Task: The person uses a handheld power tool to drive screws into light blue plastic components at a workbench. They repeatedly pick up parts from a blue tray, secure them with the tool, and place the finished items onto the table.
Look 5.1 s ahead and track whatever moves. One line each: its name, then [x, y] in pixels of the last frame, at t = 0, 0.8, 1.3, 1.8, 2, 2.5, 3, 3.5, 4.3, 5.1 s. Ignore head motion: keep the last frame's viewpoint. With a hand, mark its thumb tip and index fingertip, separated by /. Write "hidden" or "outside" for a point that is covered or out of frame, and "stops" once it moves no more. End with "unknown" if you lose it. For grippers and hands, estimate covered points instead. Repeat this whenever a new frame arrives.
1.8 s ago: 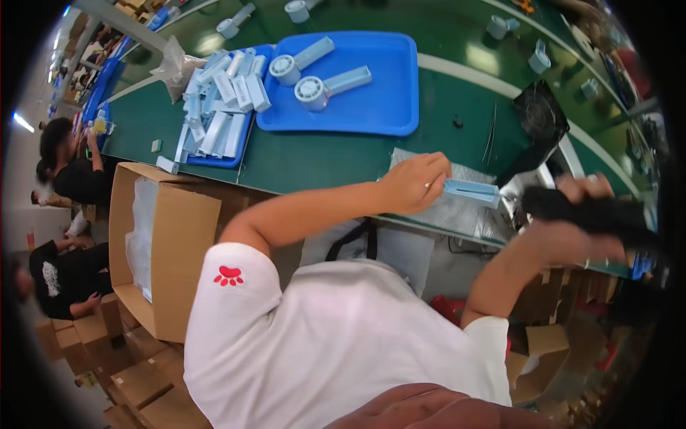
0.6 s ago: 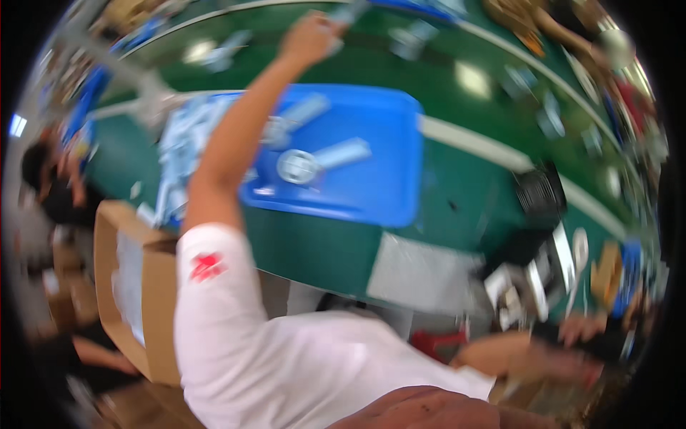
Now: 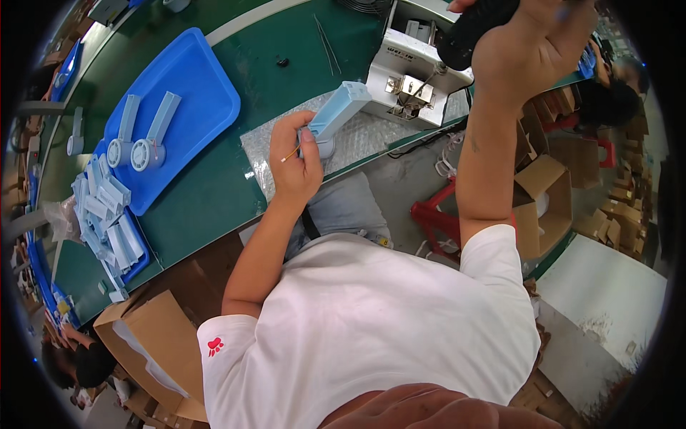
black electric screwdriver: [480, 24] [455, 41] [455, 54] [533, 78] [506, 35] [532, 53] [539, 68] [505, 52] [514, 46] [516, 47]
light blue handheld fan body: [330, 118] [334, 130] [333, 131] [326, 129] [338, 133] [332, 133] stops
left hand: [303, 132]/[309, 117] [310, 141]/[322, 126] [311, 144]/[319, 128] [302, 136]/[314, 127] stops

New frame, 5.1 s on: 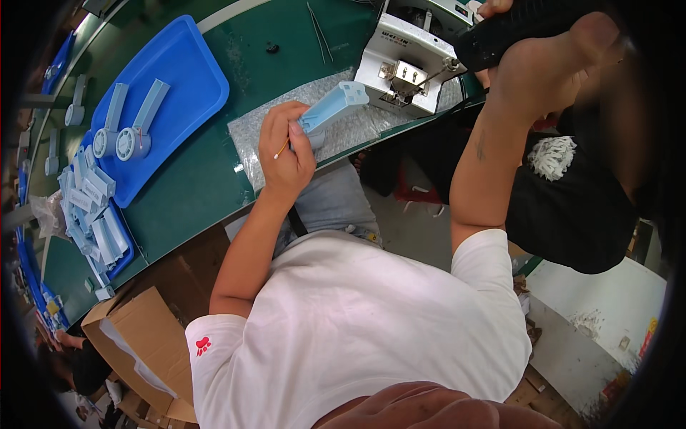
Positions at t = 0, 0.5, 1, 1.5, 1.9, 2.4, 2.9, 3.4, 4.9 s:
black electric screwdriver: [520, 27] [510, 25] [578, 39] [535, 45] [505, 53] [457, 48] [466, 66] [610, 46] [482, 72]
light blue handheld fan body: [322, 113] [319, 112] [318, 112] [322, 113] [325, 115] [332, 122] [333, 124] [330, 116] [337, 122]

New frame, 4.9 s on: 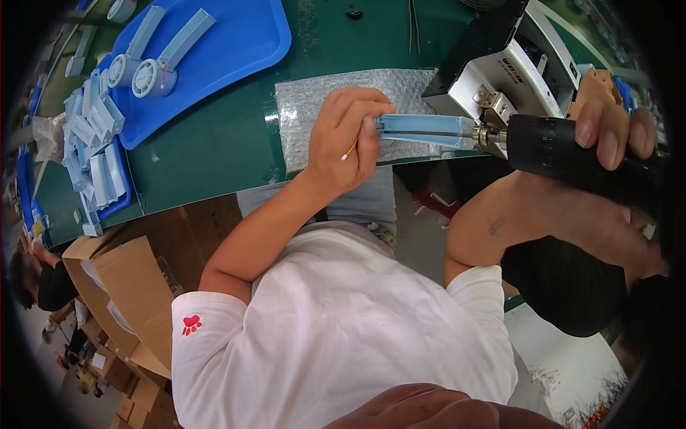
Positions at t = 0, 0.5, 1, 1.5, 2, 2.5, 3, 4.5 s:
black electric screwdriver: [584, 159] [577, 171] [642, 170] [607, 172] [585, 138] [579, 145] [622, 165] hidden
light blue handheld fan body: [409, 129] [405, 131] [399, 110] [403, 119] [405, 124] [407, 126] [396, 110] outside
light blue handheld fan body: hidden hidden hidden hidden hidden hidden [105, 9] outside
left hand: [368, 113]/[387, 109] [364, 115]/[383, 111] [357, 104]/[374, 98] [363, 111]/[378, 103] [367, 112]/[385, 107] [369, 114]/[385, 109] [360, 102]/[371, 97] outside

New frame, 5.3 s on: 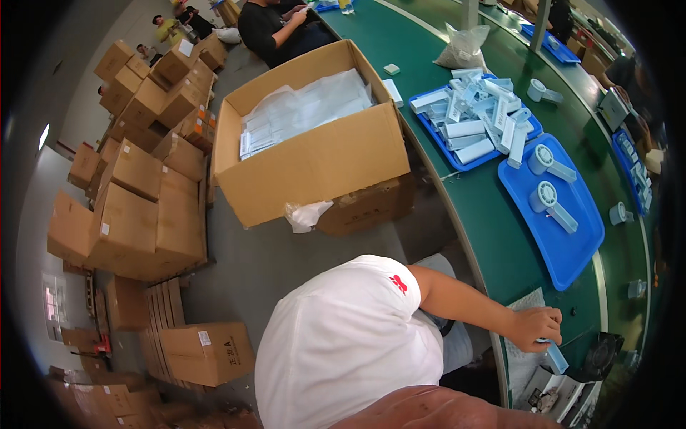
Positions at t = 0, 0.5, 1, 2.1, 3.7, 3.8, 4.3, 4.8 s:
light blue handheld fan body: [551, 352] [560, 348] [555, 350] [555, 352] [558, 342] [560, 343] [555, 329] [545, 290]
light blue handheld fan body: [621, 213] [621, 213] [621, 213] [621, 213] [621, 213] [621, 213] [621, 213] [629, 246]
left hand: [545, 346]/[555, 343] [540, 331]/[550, 331] [539, 329]/[548, 330] [543, 331]/[546, 332] [541, 323]/[546, 325] [542, 323]/[546, 326] [541, 309]/[542, 313] [526, 283]/[530, 285]

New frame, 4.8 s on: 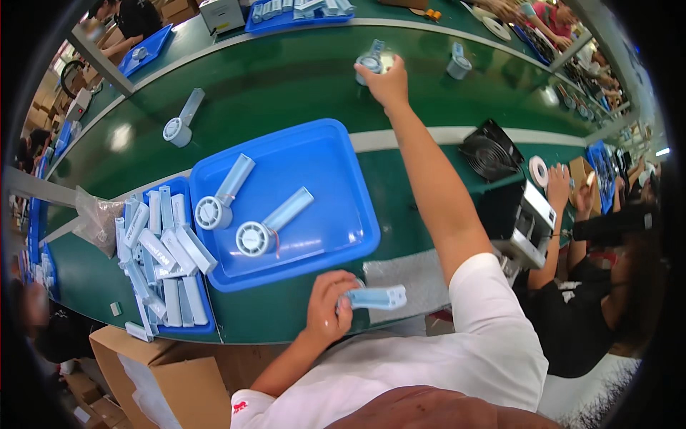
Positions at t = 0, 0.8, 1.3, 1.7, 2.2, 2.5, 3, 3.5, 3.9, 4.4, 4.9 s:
black electric screwdriver: [611, 225] [611, 225] [611, 225] [611, 225] [610, 294] [593, 303] [571, 294] [561, 320] [550, 304] [534, 286] [532, 301]
light blue handheld fan body: [364, 297] [365, 289] [375, 286] [358, 262] [416, 263] [415, 266] [419, 270] [423, 271] [428, 279] stops
light blue handheld fan body: [371, 62] [329, 69] [374, 70] [374, 70] hidden hidden hidden hidden hidden hidden hidden
left hand: [348, 295]/[354, 283] [345, 288]/[352, 278] [349, 287]/[355, 276] [343, 271]/[348, 259] [399, 273]/[401, 263] [399, 276]/[402, 265] [403, 277]/[406, 267] [405, 279]/[409, 268] stops
right hand: [357, 69]/[392, 59] [324, 100]/[346, 66] [362, 71]/[391, 53] [557, 245]/[586, 247] [642, 264]/[638, 231] [629, 285]/[623, 246] [622, 242]/[606, 224] [619, 258]/[623, 235] [615, 277]/[585, 253] [600, 281]/[567, 241] [593, 297]/[557, 262]

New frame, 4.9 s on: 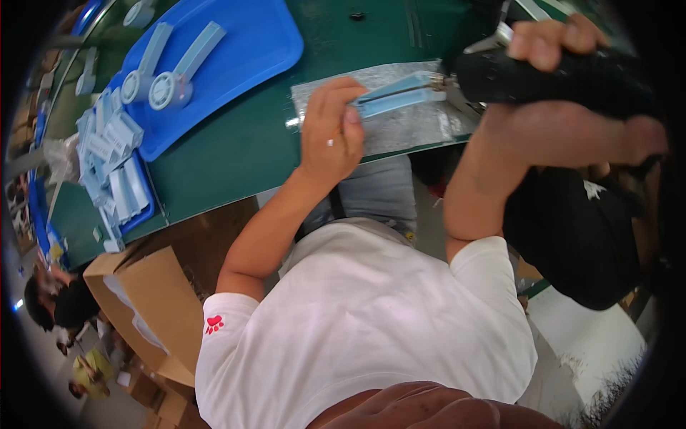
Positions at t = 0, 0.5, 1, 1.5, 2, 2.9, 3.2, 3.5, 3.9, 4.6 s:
black electric screwdriver: [552, 80] hidden [590, 110] [546, 70] [599, 114] [612, 114] [577, 71] [562, 79] [564, 128] [627, 87]
light blue handheld fan body: [384, 100] [369, 91] [382, 98] [390, 103] [381, 104] [381, 101] [391, 107] [391, 108] [403, 114] hidden
left hand: [349, 104]/[359, 91] [339, 102]/[354, 85] [350, 104]/[361, 91] [352, 103]/[366, 93] [350, 106]/[361, 96] [354, 107]/[364, 94] [359, 107]/[368, 94] [359, 106]/[368, 93] [366, 113]/[376, 97] outside

